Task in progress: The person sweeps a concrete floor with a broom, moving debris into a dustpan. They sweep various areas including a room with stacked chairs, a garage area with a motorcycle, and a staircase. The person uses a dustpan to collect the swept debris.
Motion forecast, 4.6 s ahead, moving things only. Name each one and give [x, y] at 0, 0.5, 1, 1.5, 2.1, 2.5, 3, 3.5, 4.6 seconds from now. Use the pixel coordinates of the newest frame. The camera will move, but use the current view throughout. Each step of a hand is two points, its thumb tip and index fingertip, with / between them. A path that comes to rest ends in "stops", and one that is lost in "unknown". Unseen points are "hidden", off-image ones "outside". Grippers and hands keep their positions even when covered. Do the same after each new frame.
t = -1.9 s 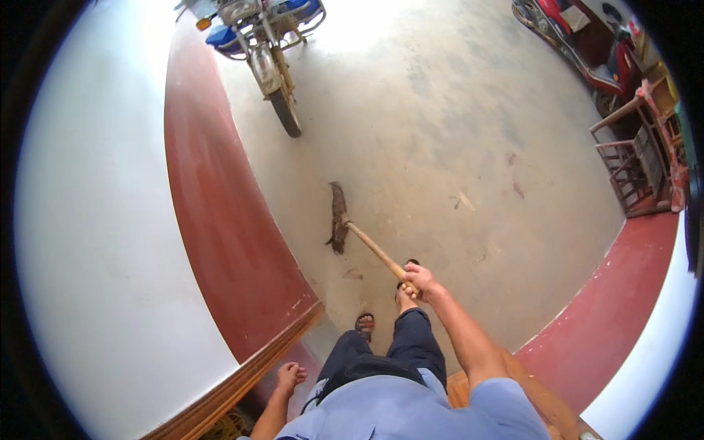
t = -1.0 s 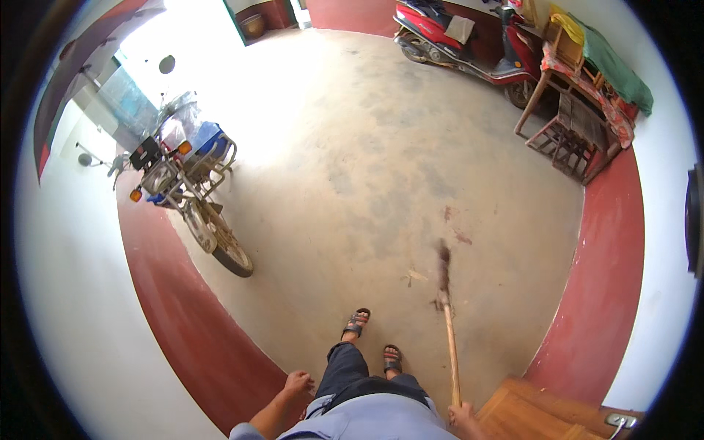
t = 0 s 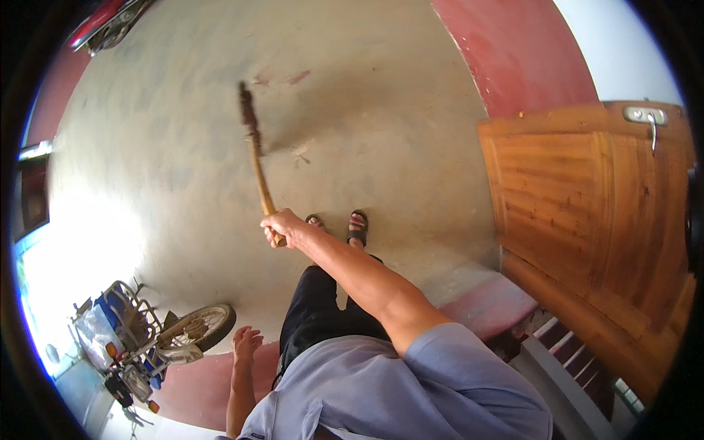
wooden-handled broom with dark bristles: [256, 159] [423, 201] [426, 189] [186, 154] [396, 238] [373, 179] [458, 210] [449, 222] [454, 211]
wooden door with metal handle: [588, 225] [588, 225] [588, 225] [588, 225] [588, 225] [588, 225] [588, 225] [644, 231] [627, 303]
left hand: [250, 329]/[251, 327] [261, 312]/[262, 310] [233, 316]/[236, 316] [189, 299]/[192, 298] [203, 269]/[204, 268] [258, 193]/[260, 191] [578, 87]/[575, 81] [647, 72]/[639, 71] [627, 284]/[641, 271]
right hand: [264, 228]/[270, 230] [428, 296]/[430, 296] [377, 241]/[380, 242] [198, 218]/[203, 221] [354, 305]/[355, 308] [348, 252]/[347, 257] [406, 287]/[404, 290] [388, 254]/[383, 257] [410, 249]/[397, 256]

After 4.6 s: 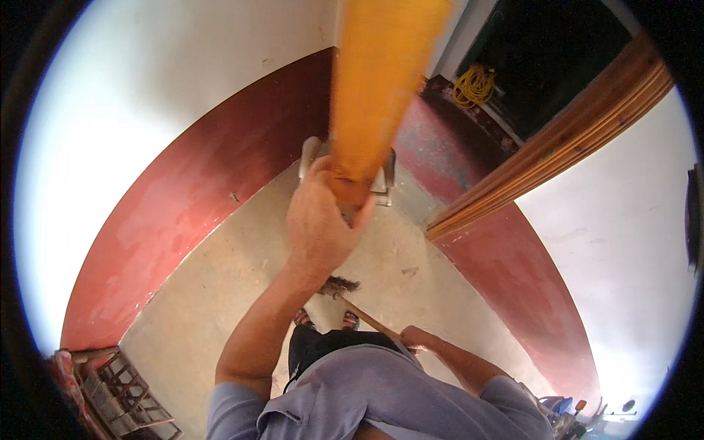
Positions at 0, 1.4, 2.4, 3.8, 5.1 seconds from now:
wooden-handled broom with dark bristles: [352, 308] [400, 172] [349, 244] [364, 325] [285, 215]
wooden door with metal handle: [374, 93] [298, 113] [254, 157] [367, 146] [408, 121]
left hand: [361, 201]/[328, 169] [117, 214]/[112, 229] [143, 184]/[138, 189] [433, 232]/[407, 229] [395, 405]/[396, 408]
right hand: [396, 343]/[404, 346] [419, 210]/[417, 207] [377, 295]/[375, 286] [403, 361]/[399, 356] [308, 263]/[312, 257]

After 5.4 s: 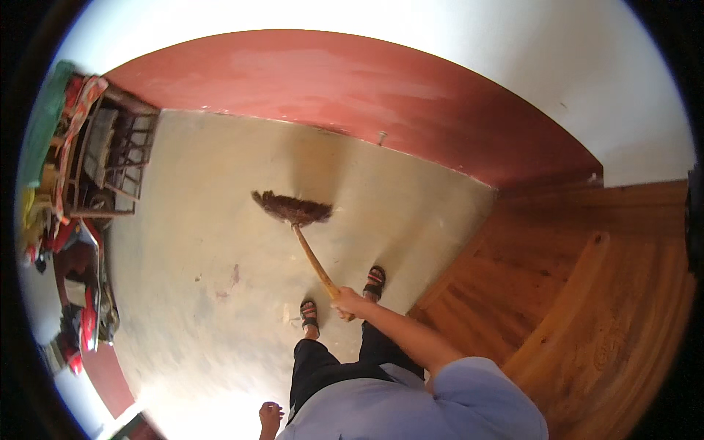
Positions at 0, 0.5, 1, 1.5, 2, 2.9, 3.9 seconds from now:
wooden-handled broom with dark bristles: [304, 243] [294, 187] [225, 308] [316, 311] [213, 358] [235, 388] [282, 331]
wooden door with metal handle: [572, 302] [572, 302] [572, 302] [572, 302] [572, 302] [589, 331] [442, 232]
left hand: [277, 406]/[277, 406] [306, 432]/[308, 432] [263, 402]/[265, 402] [258, 408]/[260, 407] [250, 371]/[250, 374] [252, 404]/[254, 407] [258, 431]/[260, 429]
right hand: [332, 305]/[332, 298] [300, 245]/[303, 242] [277, 358]/[279, 354] [310, 356]/[314, 358] [315, 382]/[313, 382] [325, 400]/[324, 388] [283, 380]/[284, 380]

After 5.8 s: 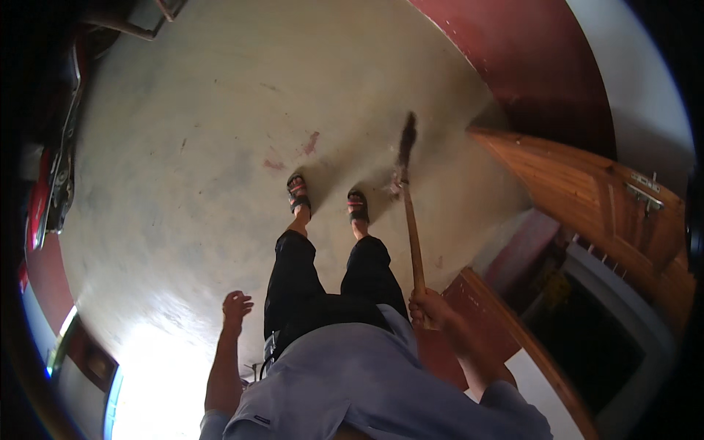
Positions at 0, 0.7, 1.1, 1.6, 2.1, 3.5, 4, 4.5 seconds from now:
wooden-handled broom with dark bristles: [409, 211] [236, 185] [234, 155] [372, 7] [191, 131] outside [139, 55] [133, 115]
left hand: [241, 295]/[242, 292] [231, 306]/[231, 304] [234, 288]/[236, 286] [263, 290]/[264, 290] [247, 242]/[251, 242] [227, 167]/[235, 172] [189, 188]/[197, 189] [213, 214]/[223, 212]
right hand: [411, 296]/[414, 295] [242, 263]/[245, 266] [295, 227]/[303, 229] [360, 59]/[363, 58] [253, 161]/[260, 158] [254, 7]/[255, 6] [191, 30]/[197, 26] [161, 121]/[164, 118]

